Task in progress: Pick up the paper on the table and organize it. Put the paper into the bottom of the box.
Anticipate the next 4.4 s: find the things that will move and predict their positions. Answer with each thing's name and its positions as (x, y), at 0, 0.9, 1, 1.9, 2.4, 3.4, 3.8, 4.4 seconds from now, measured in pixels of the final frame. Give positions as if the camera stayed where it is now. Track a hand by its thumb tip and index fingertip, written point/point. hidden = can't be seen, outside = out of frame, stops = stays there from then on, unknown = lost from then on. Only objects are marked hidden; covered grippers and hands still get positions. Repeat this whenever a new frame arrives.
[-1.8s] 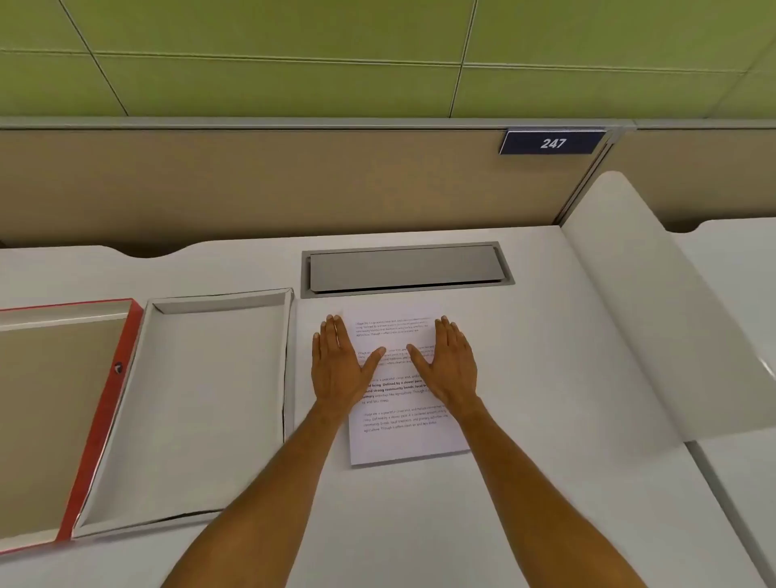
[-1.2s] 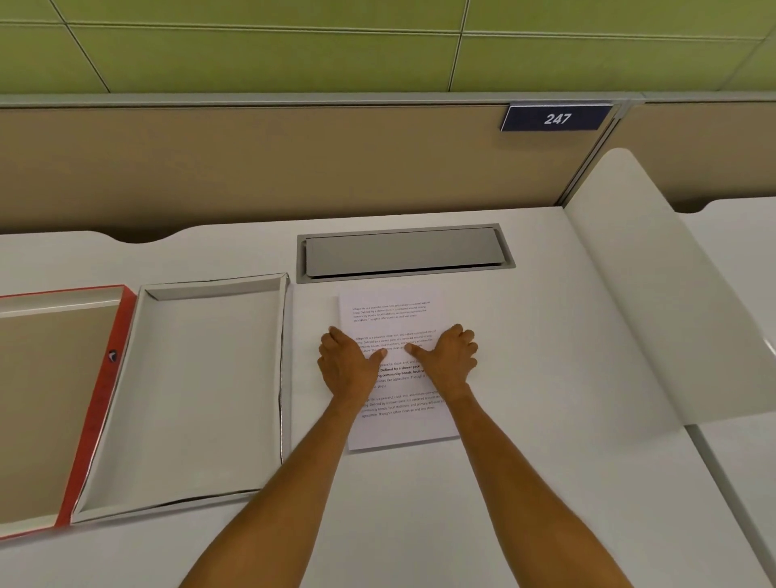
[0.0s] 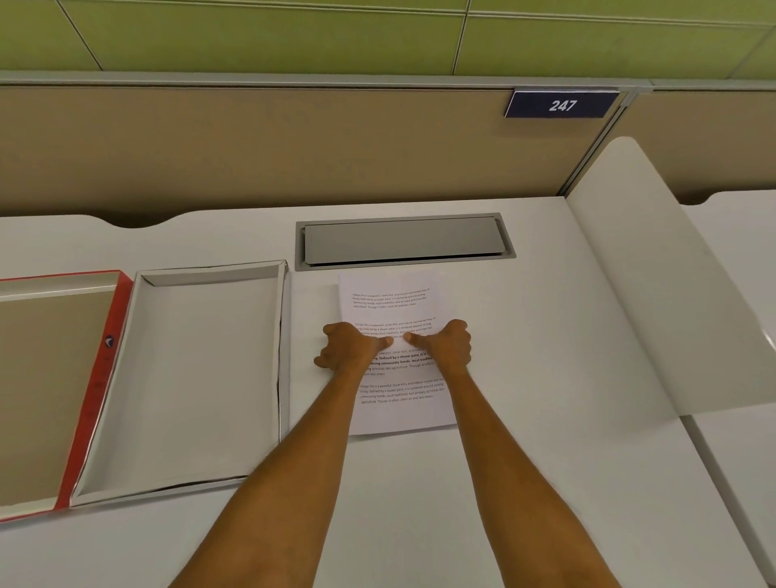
stack of printed white paper: (395, 348) (419, 304) (420, 310) (417, 315) (394, 311) (237, 347) (212, 354) (184, 364)
left hand: (389, 335)/(349, 333) (402, 312)/(364, 302) (401, 316)/(362, 305) (394, 324)/(359, 298) (380, 306)/(348, 294) (230, 334)/(208, 332) (204, 348)/(184, 343) (173, 358)/(160, 348)
right hand: (405, 333)/(447, 330) (429, 313)/(471, 302) (429, 317)/(471, 303) (427, 324)/(472, 296) (413, 303)/(455, 293) (262, 334)/(308, 321) (236, 345)/(284, 331) (225, 356)/(245, 347)

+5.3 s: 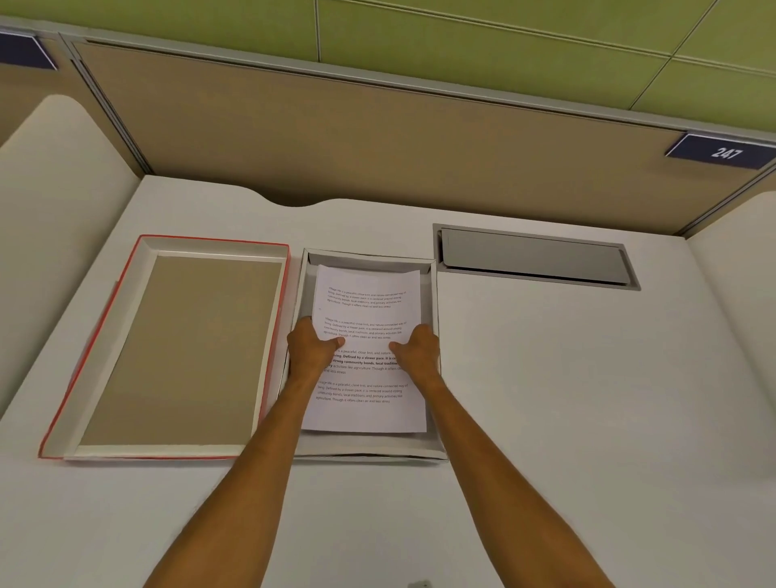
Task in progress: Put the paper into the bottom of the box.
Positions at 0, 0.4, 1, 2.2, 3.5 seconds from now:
left hand: (343, 341)/(327, 327) (347, 341)/(320, 332) (347, 346)/(322, 336) (369, 391)/(369, 398) (230, 323)/(227, 316)
right hand: (394, 344)/(411, 335) (394, 344)/(412, 332) (414, 343)/(419, 337) (360, 292)/(369, 271) (326, 275)/(338, 260)

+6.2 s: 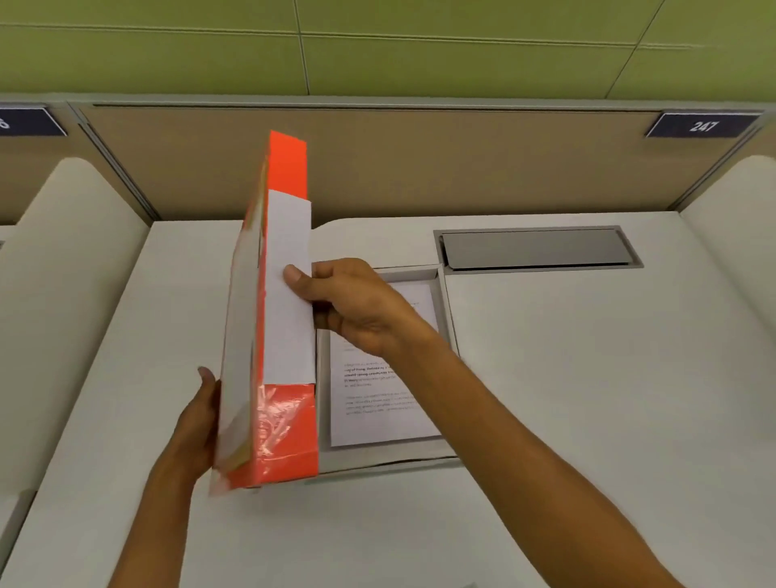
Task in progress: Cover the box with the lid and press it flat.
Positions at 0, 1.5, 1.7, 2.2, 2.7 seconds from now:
red-edged box lid: (258, 327) (390, 362) stops
left hand: (215, 364)/(259, 380) (325, 364)/(295, 344) (355, 336)/(327, 301) (365, 336)/(341, 310) (364, 340)/(341, 314)
right hand: (301, 278)/(295, 289) (447, 335)/(471, 318) (422, 327)/(441, 295) (411, 334)/(427, 305) (411, 339)/(427, 308)

